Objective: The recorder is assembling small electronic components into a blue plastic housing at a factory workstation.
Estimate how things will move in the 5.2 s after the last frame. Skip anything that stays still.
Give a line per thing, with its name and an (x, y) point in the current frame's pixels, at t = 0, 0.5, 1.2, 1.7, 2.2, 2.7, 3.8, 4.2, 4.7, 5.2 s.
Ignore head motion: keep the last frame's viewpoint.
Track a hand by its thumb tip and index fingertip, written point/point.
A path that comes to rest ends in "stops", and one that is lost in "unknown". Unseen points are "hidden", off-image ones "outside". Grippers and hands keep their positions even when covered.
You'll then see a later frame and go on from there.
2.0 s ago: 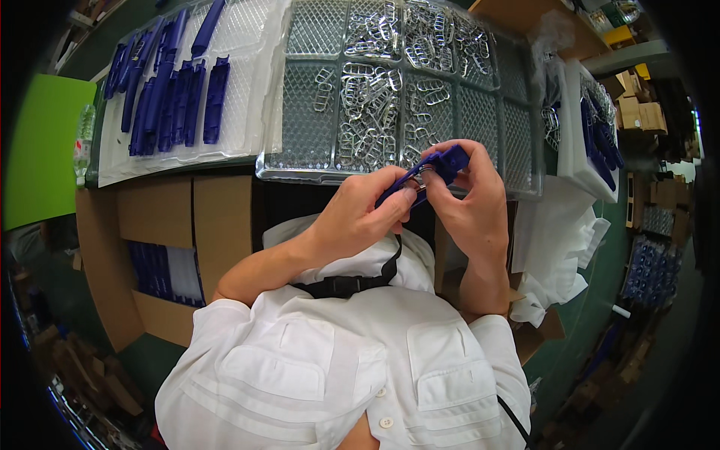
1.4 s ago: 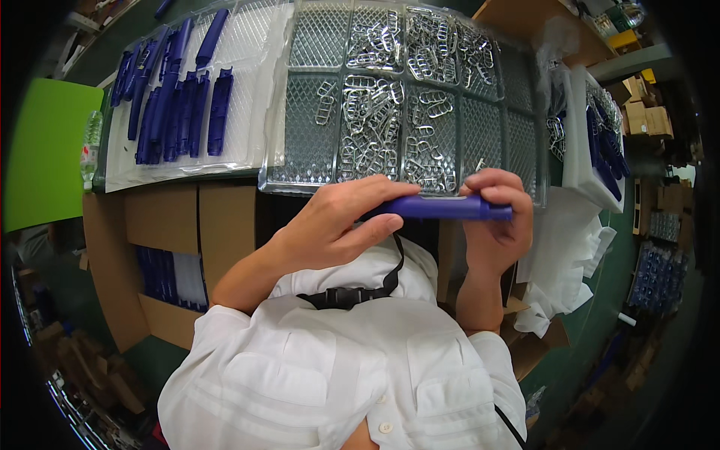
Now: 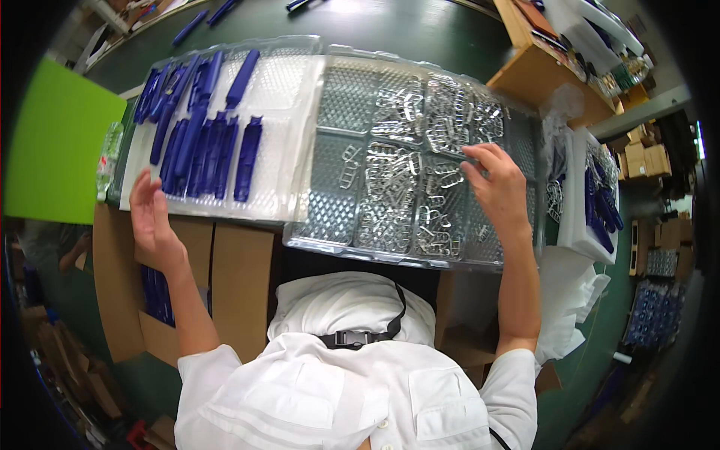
blue plastic housing: hidden hidden hidden (332, 226) (415, 238) (434, 243) (418, 223) (428, 240) (405, 214) (351, 5)
chrome button frame: hidden hidden (473, 186) (489, 245) (437, 283) (418, 264) hidden hidden (450, 211) hidden
left hand: (159, 192)/(150, 173) (188, 301)/(180, 295) (168, 294)/(158, 288) (312, 254)/(349, 252) (406, 285)/(433, 267) (399, 278)/(422, 259) (411, 236)/(410, 248) (417, 267)/(430, 243) (408, 229)/(422, 188) outside
right hand: (470, 167)/(473, 152) (471, 134)/(471, 127) (476, 188)/(474, 183) (497, 239)/(492, 224) (453, 281)/(461, 275) (439, 258)/(444, 257) (422, 224)/(435, 212) (463, 242)/(482, 227) (477, 217)/(488, 197) (499, 237)/(504, 225)

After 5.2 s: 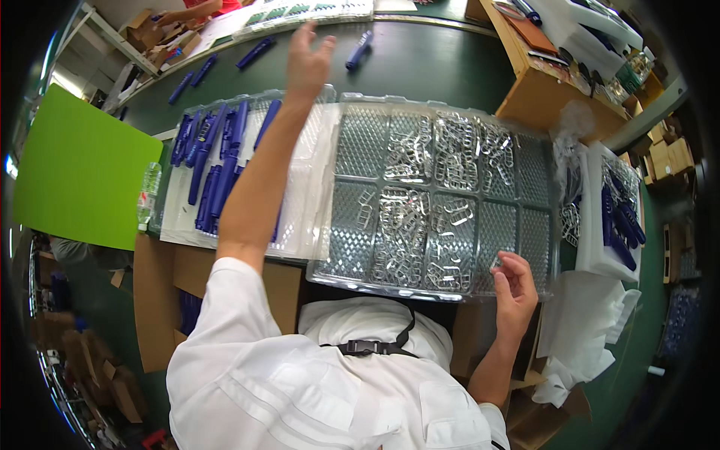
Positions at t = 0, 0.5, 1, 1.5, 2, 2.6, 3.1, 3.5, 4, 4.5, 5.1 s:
blue plastic housing: hidden hidden (265, 332) (230, 330) (310, 277) (415, 299) (423, 288) (433, 282) (436, 293) (435, 296) (402, 53)
chrome button frame: hidden hidden hidden (485, 191) (425, 288) (410, 313) (402, 308) (409, 303) (426, 306) (445, 308) (415, 49)
left hand: (320, 41)/(302, 27) (201, 305)/(193, 298) (245, 334)/(240, 332) (215, 335)/(217, 333) (264, 292)/(299, 279) (390, 326)/(414, 308) (395, 323)/(410, 309) (402, 305)/(405, 310) (400, 317)/(406, 298) (387, 322)/(394, 288) (393, 79)/(372, 62)
right hand: (500, 270)/(504, 258) (440, 169)/(445, 159) (455, 144)/(458, 138) (495, 191)/(492, 179) (438, 280)/(436, 262) (428, 305)/(431, 296) (417, 299)/(423, 290) (416, 297)/(419, 279) (423, 300)/(433, 289) (451, 307)/(467, 287) (491, 280)/(496, 267)

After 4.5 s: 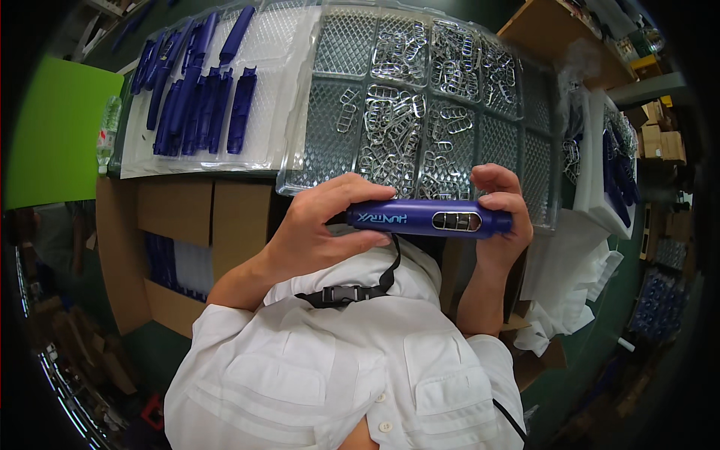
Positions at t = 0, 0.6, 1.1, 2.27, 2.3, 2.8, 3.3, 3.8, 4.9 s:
blue plastic housing: (428, 218) outside outside stops
blue plastic housing: hidden hidden hidden (179, 247) (187, 240) (382, 196) (414, 197) (413, 196) (414, 219)
chrome button frame: (456, 222) outside hidden hidden hidden hidden hidden hidden hidden
chrome button frame: hidden hidden hidden (491, 133) (489, 135) (427, 191) (404, 205) (396, 206) (438, 218)
left hand: (382, 238)/(392, 192) outside (148, 145)/(136, 132) (150, 261)/(158, 245) (155, 254)/(165, 236) (347, 191)/(384, 180) (387, 224)/(411, 192) (387, 221)/(407, 201) (380, 241)/(388, 194)
right hand: (462, 221)/(481, 198) (498, 200)/(505, 185) (495, 107)/(497, 97) (508, 131)/(495, 123) (505, 136)/(494, 126) (445, 189)/(447, 170) (434, 196)/(435, 184) (417, 189)/(422, 176) (447, 212)/(479, 205)

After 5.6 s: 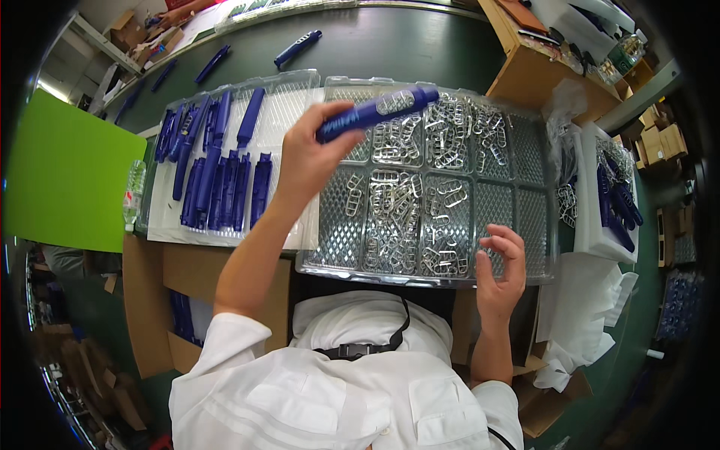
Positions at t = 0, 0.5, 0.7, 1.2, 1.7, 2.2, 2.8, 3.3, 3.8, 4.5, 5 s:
blue plastic housing: (376, 112) (217, 60) stops
blue plastic housing: hidden hidden hidden hidden (182, 308) (181, 310) (343, 286) (378, 299) (390, 291) (383, 273) (392, 277)
chrome button frame: hidden hidden hidden hidden (488, 156) (460, 214) (434, 313) (422, 287) (405, 282) (428, 283) (411, 279)
left hand: (361, 135)/(349, 107) (295, 54)/(281, 34) (195, 189)/(184, 169) (202, 327)/(195, 322) (189, 314)/(177, 310) (187, 311)/(172, 300) (345, 300)/(328, 254) (371, 330)/(360, 292) (397, 299)/(409, 292) (386, 285)/(393, 252) (377, 291)/(398, 261)
right hand: (481, 253)/(492, 239) (507, 244)/(514, 230) (480, 170)/(480, 155) (453, 120)/(446, 109) (493, 149)/(490, 136) (468, 208)/(461, 190) (448, 309)/(439, 292) (429, 290)/(427, 283) (415, 286)/(414, 277) (427, 284)/(433, 267) (423, 272)/(429, 260)

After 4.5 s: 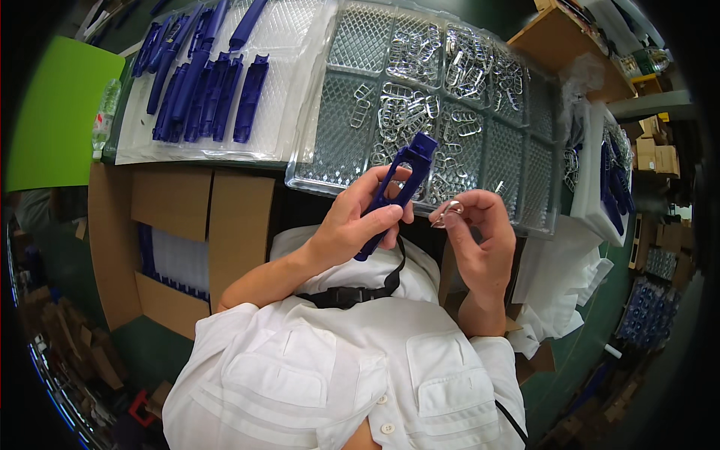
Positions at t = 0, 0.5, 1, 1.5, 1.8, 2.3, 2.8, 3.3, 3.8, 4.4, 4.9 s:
blue plastic housing: (395, 197) (402, 204) (406, 200) (407, 197) (414, 200) (418, 195) (427, 216) (443, 203) (461, 207) (449, 188) (444, 188)
chrome button frame: (447, 214) (434, 204) (407, 203) (401, 205) (408, 209) (425, 213) (444, 217) (459, 198) (460, 211) hidden hidden
left hand: (398, 210)/(407, 174) (383, 218)/(409, 186) (386, 223)/(409, 199) (390, 222)/(406, 207) (401, 214)/(403, 221) (409, 211)/(407, 214) (396, 241)/(411, 193) (413, 225)/(438, 181) (445, 215)/(447, 207) (435, 204)/(450, 168) (422, 198)/(435, 189)
right hand: (444, 215)/(454, 195) (446, 198)/(458, 184) (427, 196)/(430, 187) (427, 187)/(441, 166) (418, 196)/(428, 177) (424, 190)/(439, 174) (453, 205)/(475, 189) (467, 194)/(479, 172) (481, 208)/(489, 171) (444, 194)/(460, 158) (432, 191)/(454, 164)

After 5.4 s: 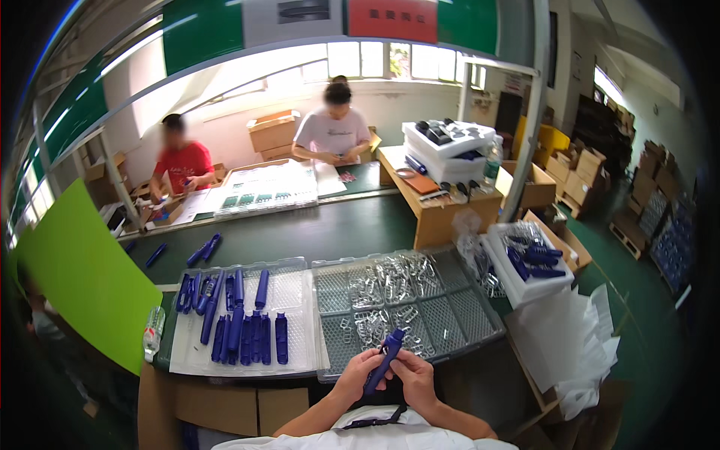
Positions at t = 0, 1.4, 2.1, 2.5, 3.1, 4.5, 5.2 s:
blue plastic housing: (385, 360) (368, 356) (377, 357) (387, 357) (387, 357) (393, 356) (315, 235)
chrome button frame: hidden hidden (400, 329) (383, 348) (382, 358) (401, 348) hidden
left hand: (381, 352)/(388, 355) (373, 369)/(359, 343) (360, 349)/(376, 345) (375, 361)/(389, 348) (384, 369)/(390, 362) (380, 372)/(373, 347) (299, 231)/(287, 222)
right hand: (392, 360)/(387, 347) (421, 284)/(420, 277) (409, 319)/(407, 310) (394, 336)/(388, 331) (387, 345)/(388, 335) (405, 344)/(409, 326) (432, 340)/(432, 325)

